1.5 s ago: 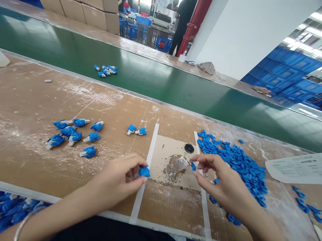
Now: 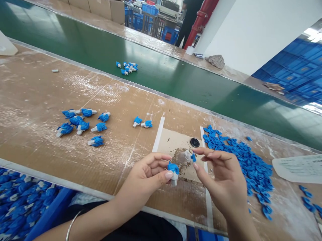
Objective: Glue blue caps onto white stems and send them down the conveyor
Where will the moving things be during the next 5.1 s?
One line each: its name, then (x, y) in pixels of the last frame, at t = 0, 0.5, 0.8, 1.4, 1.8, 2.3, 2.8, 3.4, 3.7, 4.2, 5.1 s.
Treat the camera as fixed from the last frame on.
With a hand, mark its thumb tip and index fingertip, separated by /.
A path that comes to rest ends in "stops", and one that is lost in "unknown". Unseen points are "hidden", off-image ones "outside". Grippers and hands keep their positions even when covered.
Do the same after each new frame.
blue and white plastic stem piece: (173, 171) (168, 169) (169, 169) (178, 178) (172, 175) (170, 174) (174, 174) (175, 178) (168, 168) (135, 151) hidden
small blue cap: (194, 157) (189, 158) (186, 160) (190, 177) (193, 157) (186, 155) (194, 169) (188, 171) (192, 157) (190, 157) (234, 142)
bunch of blue and white stem pieces: (127, 68) (127, 68) (127, 68) (127, 68) (127, 68) (127, 68) (127, 68) (127, 68) (127, 68) (127, 68) (187, 78)
left hand: (176, 172)/(172, 161) (170, 167)/(167, 164) (172, 168)/(168, 163) (181, 181)/(178, 172) (175, 175)/(171, 169) (171, 174)/(168, 168) (176, 175)/(173, 168) (177, 178)/(175, 170) (169, 170)/(168, 164) (142, 147)/(149, 139) (187, 83)/(186, 79)
right hand: (196, 165)/(205, 160) (191, 162)/(194, 160) (189, 166)/(195, 164) (195, 180)/(201, 173) (193, 162)/(206, 163) (188, 158)/(198, 160) (199, 173)/(205, 169) (195, 173)/(203, 171) (193, 162)/(207, 167) (190, 162)/(202, 168) (243, 145)/(232, 142)

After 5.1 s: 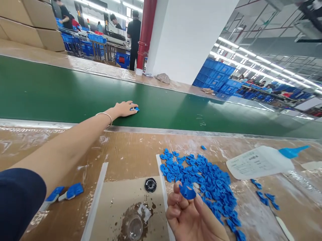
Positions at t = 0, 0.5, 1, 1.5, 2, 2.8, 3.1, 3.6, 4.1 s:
small blue cap: (187, 192) (171, 204) (155, 216) (138, 229) (134, 231) (161, 239) (154, 236) outside outside
bunch of blue and white stem pieces: (134, 108) (139, 110) (129, 111) (116, 118) (114, 124) (100, 138) (98, 152) (82, 172) (82, 172)
left hand: (138, 112)/(138, 106) (142, 113)/(141, 109) (132, 116)/(130, 112) (119, 121)/(121, 118) (118, 127)/(121, 122) (105, 142)/(109, 137) (101, 160)/(107, 153) (44, 230)/(69, 199) outside

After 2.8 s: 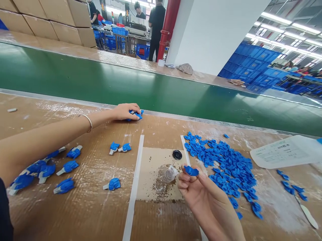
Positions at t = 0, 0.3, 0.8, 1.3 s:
blue and white plastic stem piece: (113, 184) (113, 184) (113, 184) (118, 199)
small blue cap: (191, 171) (185, 170) (171, 182) (137, 205)
bunch of blue and white stem pieces: (135, 114) (136, 124) (129, 134) (129, 134)
left hand: (139, 118)/(141, 116) (138, 130)/(141, 127) (119, 156)/(127, 145) (119, 207)/(124, 192)
right hand: (197, 170)/(194, 169) (191, 174)/(198, 174) (172, 189)/(183, 191) (139, 211)/(152, 206)

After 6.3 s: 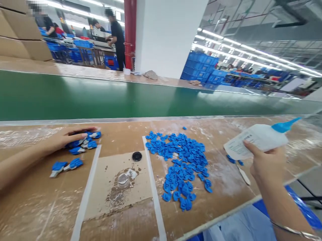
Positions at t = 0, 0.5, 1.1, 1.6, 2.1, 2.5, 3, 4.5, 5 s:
bunch of blue and white stem pieces: (84, 142) (84, 163) (58, 207) (52, 198) (50, 214) (35, 225) stops
white glue bottle with blue nozzle: (257, 141) (224, 134) (197, 160) stops
small blue cap: (184, 128) (184, 128) (184, 128) (173, 140) (154, 160) (124, 193) (125, 195) outside hidden
blue and white plastic stem piece: hidden (96, 163) (98, 193) (100, 199) (63, 210) outside (88, 240) outside outside
left hand: (88, 131)/(94, 128) (97, 154)/(107, 152) (63, 204)/(86, 190) (94, 208)/(104, 200) (55, 218)/(73, 202) outside/(90, 229) (87, 237)/(99, 222) outside (35, 208)/(46, 196)
right hand: (243, 138)/(253, 135) (220, 135)/(231, 132) (183, 128)/(187, 129) (180, 129)/(182, 129) (178, 128)/(180, 128) (127, 199)/(115, 188) (125, 204)/(118, 185) (168, 163)/(170, 160) (172, 178)/(173, 173)

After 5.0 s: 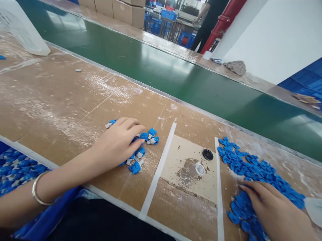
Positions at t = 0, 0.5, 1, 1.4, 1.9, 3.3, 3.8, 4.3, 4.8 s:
blue and white plastic stem piece: (153, 141) (159, 141) (168, 171) (172, 183) (186, 191) (108, 118) (104, 119) stops
small blue cap: hidden (233, 179) (232, 176) (209, 173) (211, 189) (107, 117) hidden hidden hidden
blue and white plastic stem piece: (132, 136) (132, 136) (132, 136) (132, 136) (132, 136) (132, 136) (132, 136) (133, 132) (174, 192)
small blue cap: hidden hidden hidden hidden hidden hidden hidden (226, 211) (203, 169)
left hand: (143, 137)/(145, 133) (157, 141)/(154, 142) (166, 173)/(182, 169) (175, 180)/(176, 176) (191, 187)/(189, 183) (112, 119)/(113, 115) (129, 136)/(136, 134) (133, 132)/(135, 131) (183, 198)/(183, 186)
right hand: (250, 193)/(240, 186) (238, 185)/(235, 183) (235, 178)/(229, 177) (211, 180)/(212, 167) (213, 197)/(223, 180) (234, 221)/(232, 211) unknown

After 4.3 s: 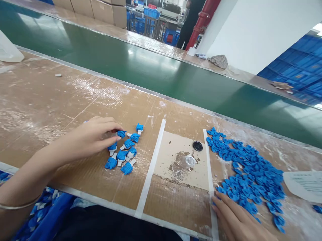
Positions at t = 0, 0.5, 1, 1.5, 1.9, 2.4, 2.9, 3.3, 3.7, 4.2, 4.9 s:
blue and white plastic stem piece: (121, 135) (164, 187) (174, 186) (175, 189) (161, 186) (89, 129) (80, 120) stops
small blue cap: (215, 197) (191, 161) (193, 179) (183, 185) (161, 184) (88, 128) hidden hidden hidden hidden hidden
blue and white plastic stem piece: (112, 148) (112, 148) (112, 148) (112, 148) (112, 148) (112, 148) (113, 145) (111, 144) (112, 155) (126, 173) (168, 181)
small blue cap: hidden hidden hidden hidden hidden hidden (217, 197) (216, 197) (217, 188) (191, 163) (186, 187)
left hand: (120, 135)/(122, 134) (172, 191)/(173, 180) (176, 182)/(176, 170) (179, 187)/(173, 175) (173, 191)/(167, 177) (101, 128)/(98, 123) (116, 146)/(115, 140) (116, 145)/(116, 142) (112, 158)/(115, 149) (123, 184)/(133, 179) (165, 184)/(165, 162)
right hand: (226, 217)/(208, 203) (192, 167)/(190, 156) (199, 185)/(199, 172) (185, 195)/(191, 180) (191, 200)/(195, 185) (220, 195)/(219, 189) (227, 210)/(220, 197) (221, 209)/(215, 197) (215, 192)/(220, 177) (192, 168)/(191, 147) (192, 196)/(203, 172)

